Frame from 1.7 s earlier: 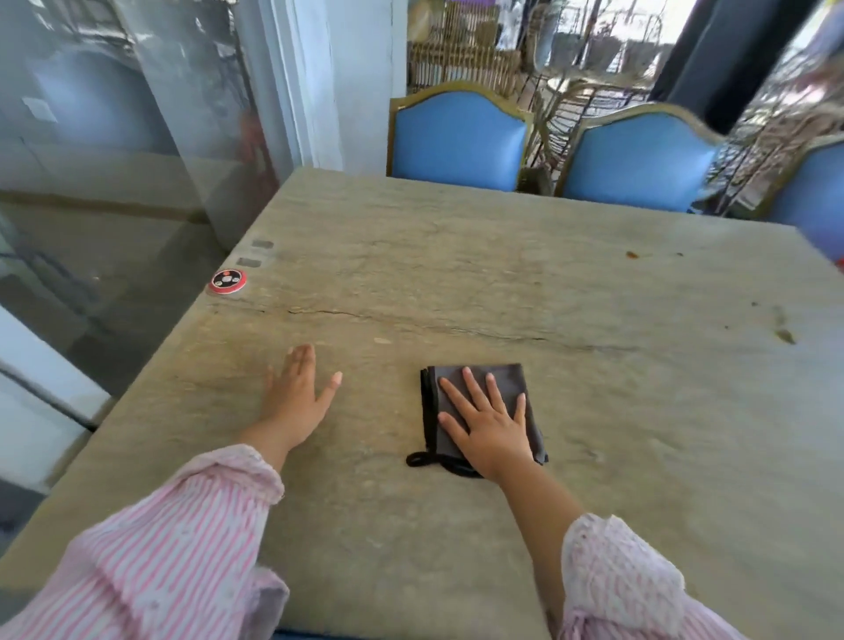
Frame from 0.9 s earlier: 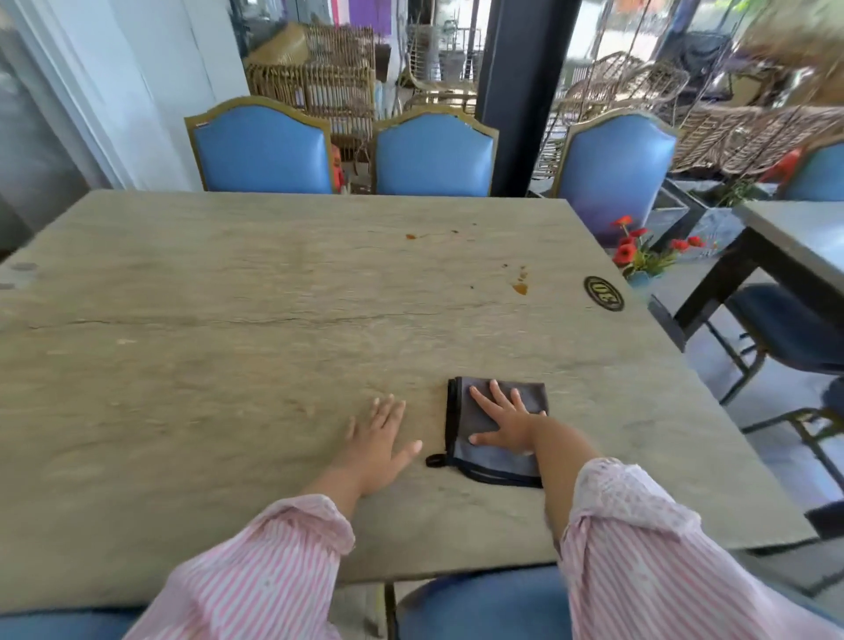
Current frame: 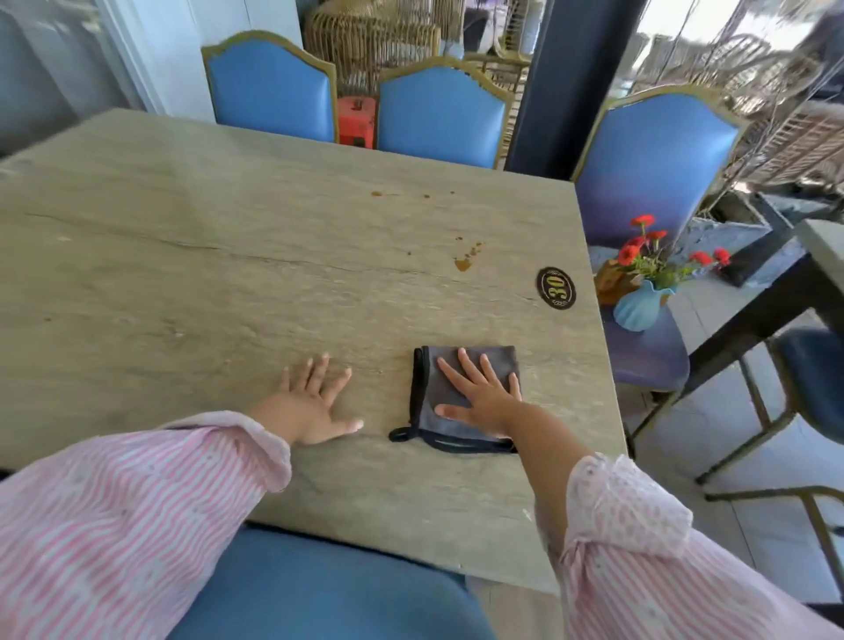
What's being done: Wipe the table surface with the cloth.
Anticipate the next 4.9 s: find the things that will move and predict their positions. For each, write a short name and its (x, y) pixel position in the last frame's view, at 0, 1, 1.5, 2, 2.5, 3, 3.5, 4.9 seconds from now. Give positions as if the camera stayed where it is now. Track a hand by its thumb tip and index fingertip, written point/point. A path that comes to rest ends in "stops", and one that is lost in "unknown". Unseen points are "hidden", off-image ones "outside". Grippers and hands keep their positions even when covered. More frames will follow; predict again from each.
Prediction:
folded gray cloth with black trim: (464, 397) (561, 391) (536, 334) (483, 310) (463, 311) (452, 283) (461, 269) (424, 263)
left hand: (361, 422)/(347, 368) (507, 394)/(462, 408) (514, 301)/(475, 302) (499, 272)/(453, 273) (472, 280)/(439, 273) (466, 255)/(434, 247) (479, 243)/(451, 234) (436, 235)/(411, 226)
right hand: (436, 407)/(438, 360) (558, 406)/(522, 371) (524, 284)/(505, 284) (517, 237)/(500, 220) (516, 237)/(499, 220) (486, 219)/(474, 207) stops

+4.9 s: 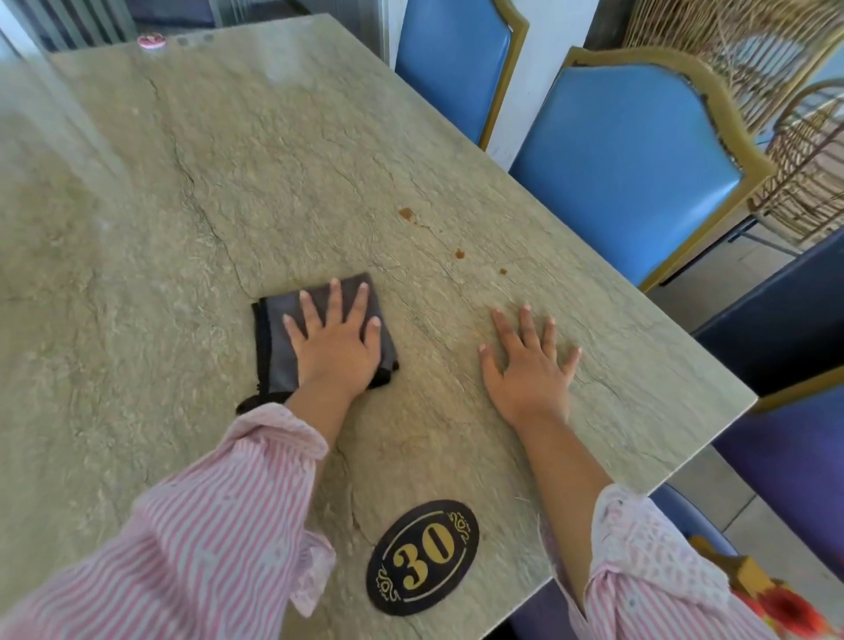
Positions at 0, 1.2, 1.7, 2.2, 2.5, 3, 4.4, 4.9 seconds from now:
folded gray cloth with black trim: (324, 340) (460, 278) (479, 286) (313, 300) (328, 236) (330, 231) (306, 194) (426, 225)
left hand: (376, 316)/(364, 282) (509, 269)/(505, 239) (529, 281)/(525, 247) (360, 283)/(349, 249) (372, 217)/(360, 193) (374, 213)/(360, 190) (348, 176)/(333, 157) (472, 222)/(472, 196)
right hand: (485, 343)/(500, 306) (553, 309)/(568, 278) (554, 310)/(566, 279) (488, 257)/(501, 232) (484, 259)/(496, 230) (484, 258)/(497, 233) (484, 256)/(496, 229) (497, 256)/(523, 222)

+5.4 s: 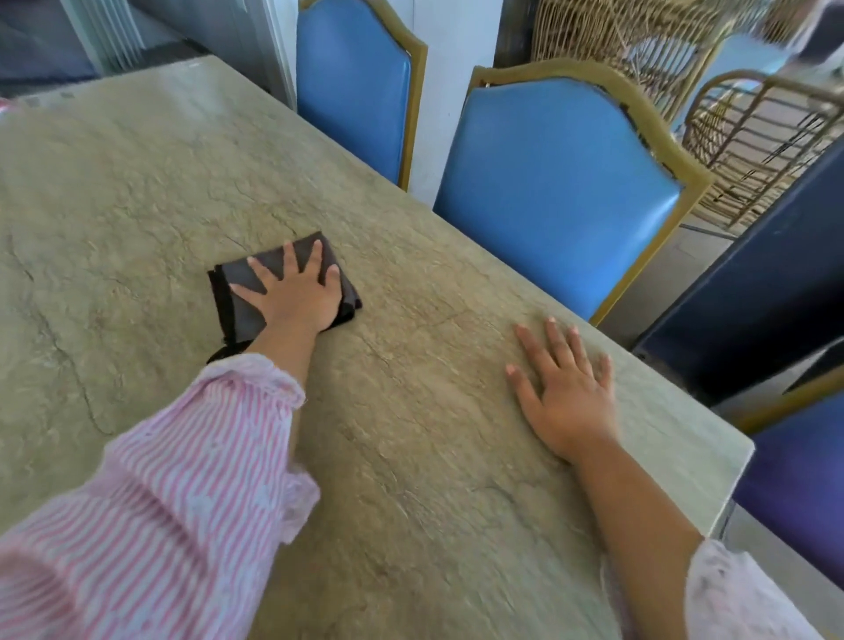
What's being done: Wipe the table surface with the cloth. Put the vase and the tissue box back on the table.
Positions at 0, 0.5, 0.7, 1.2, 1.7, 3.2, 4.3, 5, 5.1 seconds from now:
folded gray cloth with black trim: (283, 290) (378, 323) (352, 296) (416, 346) (505, 496) outside outside stops
left hand: (336, 265)/(315, 239) (433, 311)/(423, 274) (405, 278)/(386, 248) (477, 335)/(465, 294) (570, 481)/(569, 416) outside outside outside outside
right hand: (511, 362)/(523, 318) (533, 355)/(575, 317) (529, 355)/(568, 321) (599, 405)/(611, 370) (649, 418)/(642, 390) outside outside outside outside

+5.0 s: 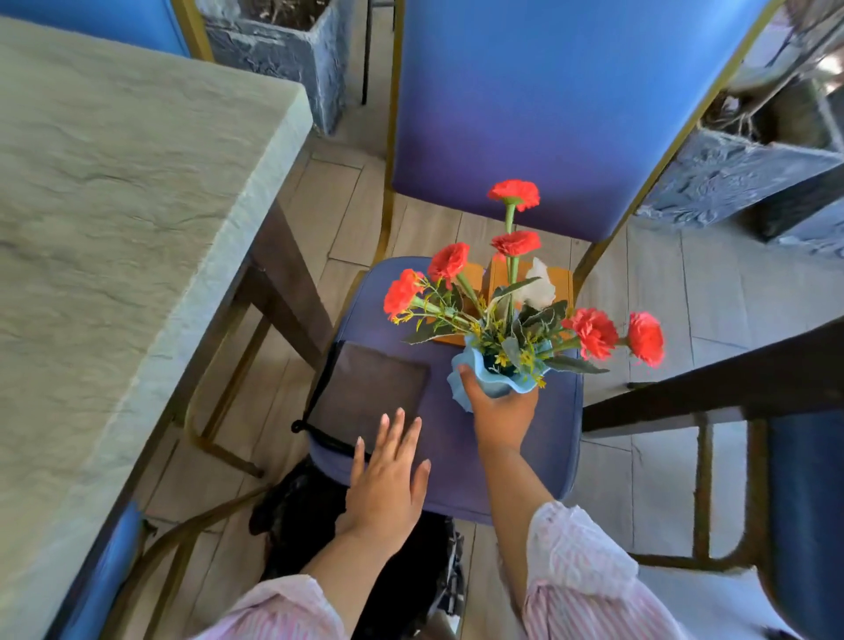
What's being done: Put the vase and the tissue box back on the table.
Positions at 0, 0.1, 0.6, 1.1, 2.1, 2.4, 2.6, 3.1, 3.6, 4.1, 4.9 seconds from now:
blue vase with red flowers: (501, 362) (504, 365) (470, 417) hidden hidden hidden hidden hidden hidden hidden hidden
left hand: (430, 459)/(421, 420) (427, 469)/(419, 413) (346, 635)/(338, 465) unknown
right hand: (461, 367)/(506, 352) (466, 371)/(508, 355) (385, 401)/(449, 370) unknown

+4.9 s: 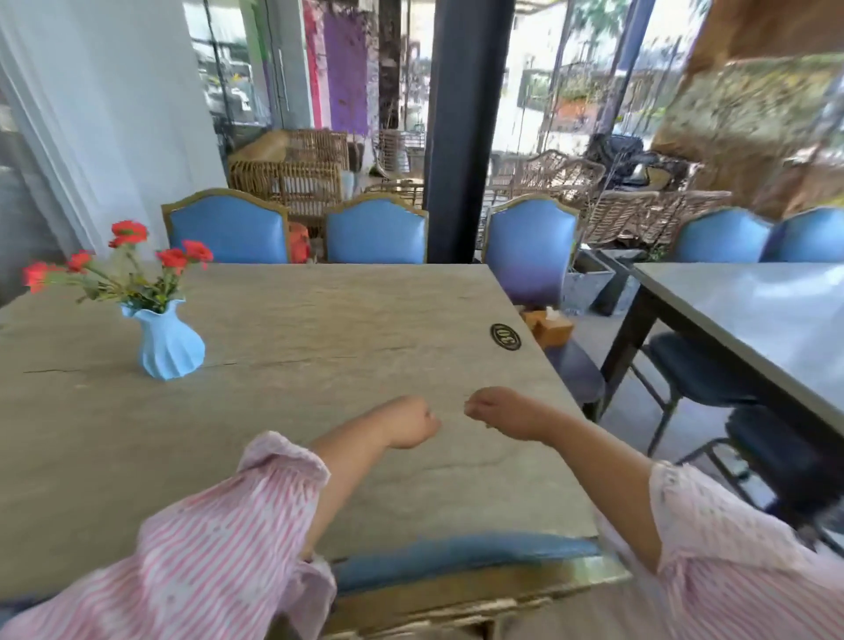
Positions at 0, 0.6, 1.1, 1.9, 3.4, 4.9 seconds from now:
wooden tissue box with toothpick holder: (549, 327) (549, 327) (549, 327) (548, 323) (607, 294) (316, 365)
left hand: (438, 416)/(418, 429) (629, 400)/(613, 403) (635, 351)/(618, 351) (544, 337)/(533, 340) (595, 313)/(581, 305) (248, 414)/(242, 400)
right hand: (465, 411)/(469, 414) (640, 410)/(633, 415) (635, 357)/(634, 370) (571, 315)/(570, 316) (648, 269)/(634, 275) (365, 329)/(363, 337)

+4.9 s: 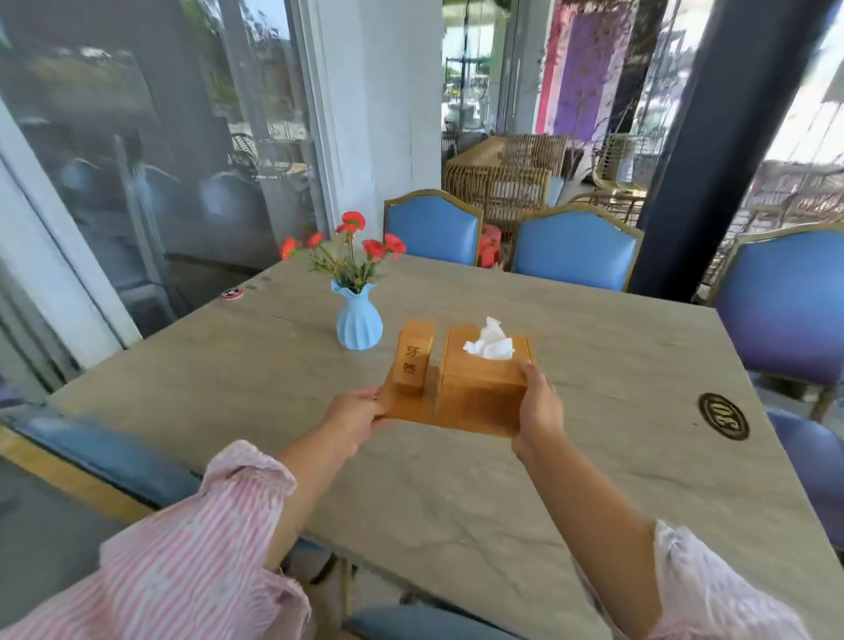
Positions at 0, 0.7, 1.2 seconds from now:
wooden tissue box with toothpick holder: (464, 380) (452, 335) (453, 333)
left hand: (390, 409)/(390, 393) (398, 366)/(401, 357) (407, 366)/(412, 349)
right hand: (524, 360)/(520, 367) (491, 326)/(493, 334) (492, 328)/(503, 335)

